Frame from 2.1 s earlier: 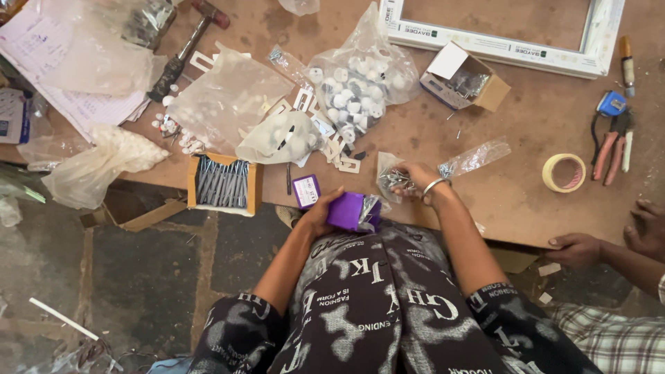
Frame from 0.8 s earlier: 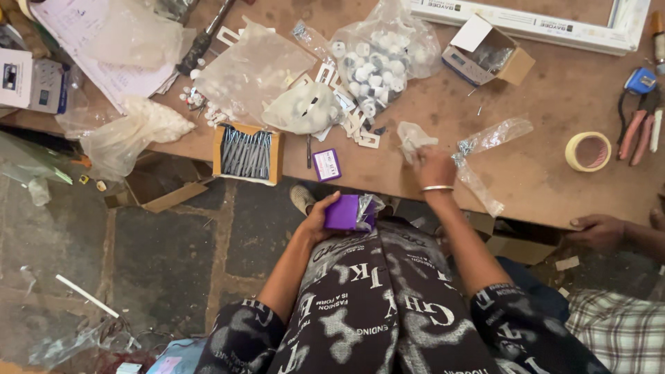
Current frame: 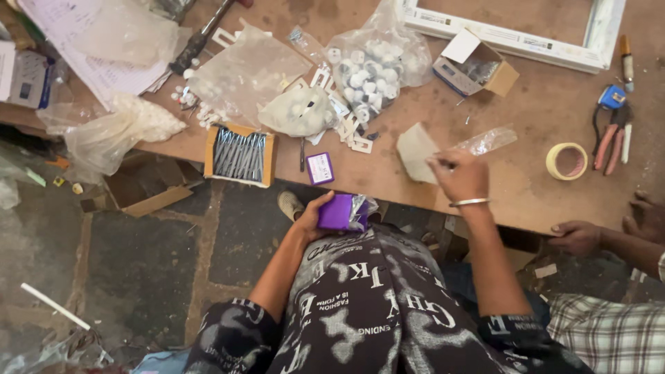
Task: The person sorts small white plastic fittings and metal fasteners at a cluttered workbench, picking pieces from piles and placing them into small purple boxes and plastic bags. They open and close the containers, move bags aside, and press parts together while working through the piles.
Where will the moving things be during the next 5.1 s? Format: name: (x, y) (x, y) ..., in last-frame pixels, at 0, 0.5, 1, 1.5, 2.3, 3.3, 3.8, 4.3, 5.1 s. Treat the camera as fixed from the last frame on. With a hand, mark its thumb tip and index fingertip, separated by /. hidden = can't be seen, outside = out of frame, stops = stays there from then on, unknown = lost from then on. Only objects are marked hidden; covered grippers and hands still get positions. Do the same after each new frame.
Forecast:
purple box of screws: (342, 213) (339, 227) (347, 219) (337, 211) (381, 181) (383, 175) stops
clear plastic bag of metal fasteners: hidden hidden hidden hidden hidden hidden (495, 66) (519, 70) (452, 180)
left hand: (333, 187)/(350, 203) (327, 203)/(345, 217) (338, 190)/(359, 202) (331, 189)/(357, 202) (386, 253)/(383, 255) (370, 221)/(359, 229) (353, 203)/(350, 214) (335, 178)/(344, 179) (395, 194)/(407, 152)
right hand: (429, 164)/(436, 155) (392, 204)/(413, 180) (403, 201)/(426, 175) (329, 231)/(348, 184) (372, 202)/(398, 160) (487, 97)/(492, 101) (475, 78)/(485, 67) (516, 64)/(511, 58) (481, 190)/(488, 173)

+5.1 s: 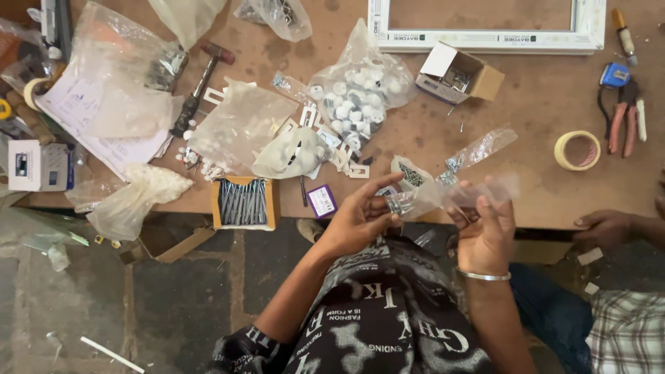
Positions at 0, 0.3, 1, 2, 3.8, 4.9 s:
narrow clear bag of screws: (481, 151) (481, 151) (481, 151) (481, 151) (481, 151) (468, 141)
narrow clear bag of screws: (468, 196) (468, 196) (468, 196) (468, 196) (468, 196) (461, 160)
clear plastic bag of metal fasteners: (452, 195) (444, 200) (424, 194) (433, 164) hidden hidden
left hand: (396, 219)/(401, 176) (389, 228)/(395, 178) (374, 215)/(377, 189) (348, 204)/(352, 194) outside unknown
right hand: (484, 201)/(490, 181) (493, 189)/(491, 187) (469, 187)/(465, 184) (454, 161)/(442, 153) (484, 144)/(501, 135) (483, 151)/(485, 139)

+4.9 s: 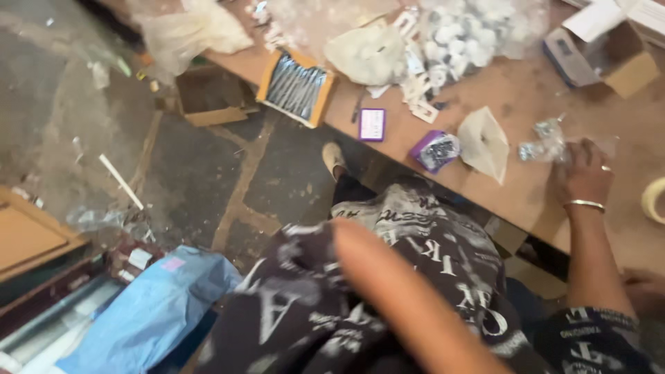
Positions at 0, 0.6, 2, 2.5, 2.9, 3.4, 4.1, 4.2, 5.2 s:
narrow clear bag of screws: (566, 135) (572, 127) outside (320, 87) (312, 64) (277, 60) (271, 51) (266, 47) (255, 55)
right hand: (559, 161)/(570, 149) (565, 142)/(577, 138) outside (329, 95)/(327, 82) (324, 74)/(328, 58) (296, 73)/(300, 58) (285, 65)/(288, 52) (281, 60)/(284, 46) (273, 73)/(278, 61)

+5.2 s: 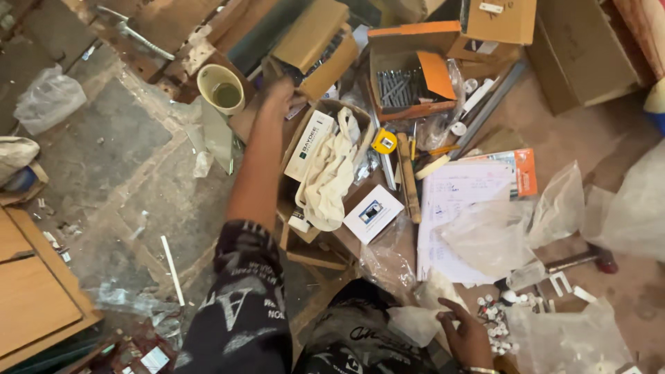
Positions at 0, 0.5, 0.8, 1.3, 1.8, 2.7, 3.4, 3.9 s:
narrow clear bag of screws: (431, 299) (425, 286) (425, 286) (430, 284) (426, 288) (436, 326) (488, 306) (479, 281)
brown cardboard box of screws: (314, 50) (308, 95) (344, 149) (342, 145) (343, 133) (332, 137) stops
left hand: (302, 64)/(294, 55) (286, 136)/(286, 121) (308, 176)/(298, 179) (307, 169)/(301, 172) (303, 150)/(299, 151) (418, 302)/(433, 304) (434, 273)/(442, 262) (416, 277)/(426, 258)
right hand: (440, 317)/(442, 299) (431, 296)/(432, 280) (431, 296)/(432, 281) (439, 293)/(440, 277) (434, 294)/(433, 277) (451, 347)/(462, 314) (532, 332)/(543, 320) (537, 288)/(541, 275)

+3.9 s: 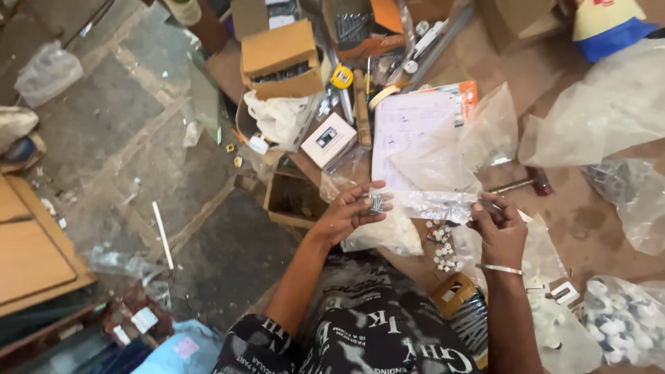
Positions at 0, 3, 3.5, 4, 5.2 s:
right hand: (477, 207)/(483, 197) outside outside outside (432, 30)/(425, 22)

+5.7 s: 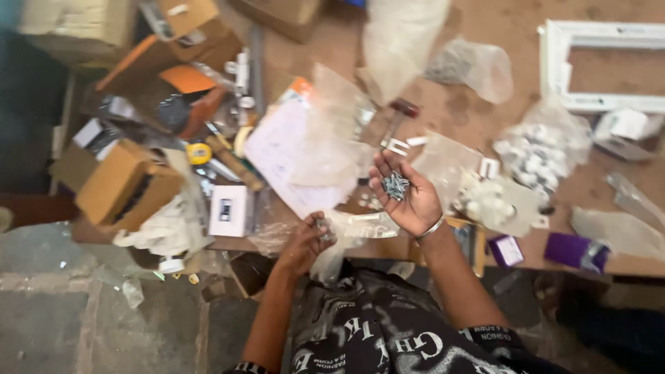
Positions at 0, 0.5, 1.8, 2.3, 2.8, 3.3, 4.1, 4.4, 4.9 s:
narrow clear bag of screws: (359, 226) (424, 245) (544, 278) (537, 254) (514, 242) (509, 251) (535, 262) (527, 262) (520, 272)
handful of small screws: (395, 186) (500, 247) (559, 291) (560, 264) (545, 264) hidden hidden hidden (558, 297)
left hand: (329, 227)/(327, 214) (396, 237)/(391, 221) (560, 281)/(541, 277) (551, 253)/(540, 254) (524, 252)/(508, 258) (523, 263)/(505, 263) (546, 270)/(558, 242) (526, 263)/(527, 252) (540, 285)/(525, 269)
right hand: (407, 163)/(389, 154) (507, 223)/(501, 228) (531, 284)/(535, 288) (532, 261)/(534, 262) (521, 252)/(528, 251) (514, 259)/(524, 260) (536, 258)/(543, 257) (542, 272)/(548, 268) (564, 278)/(553, 272)

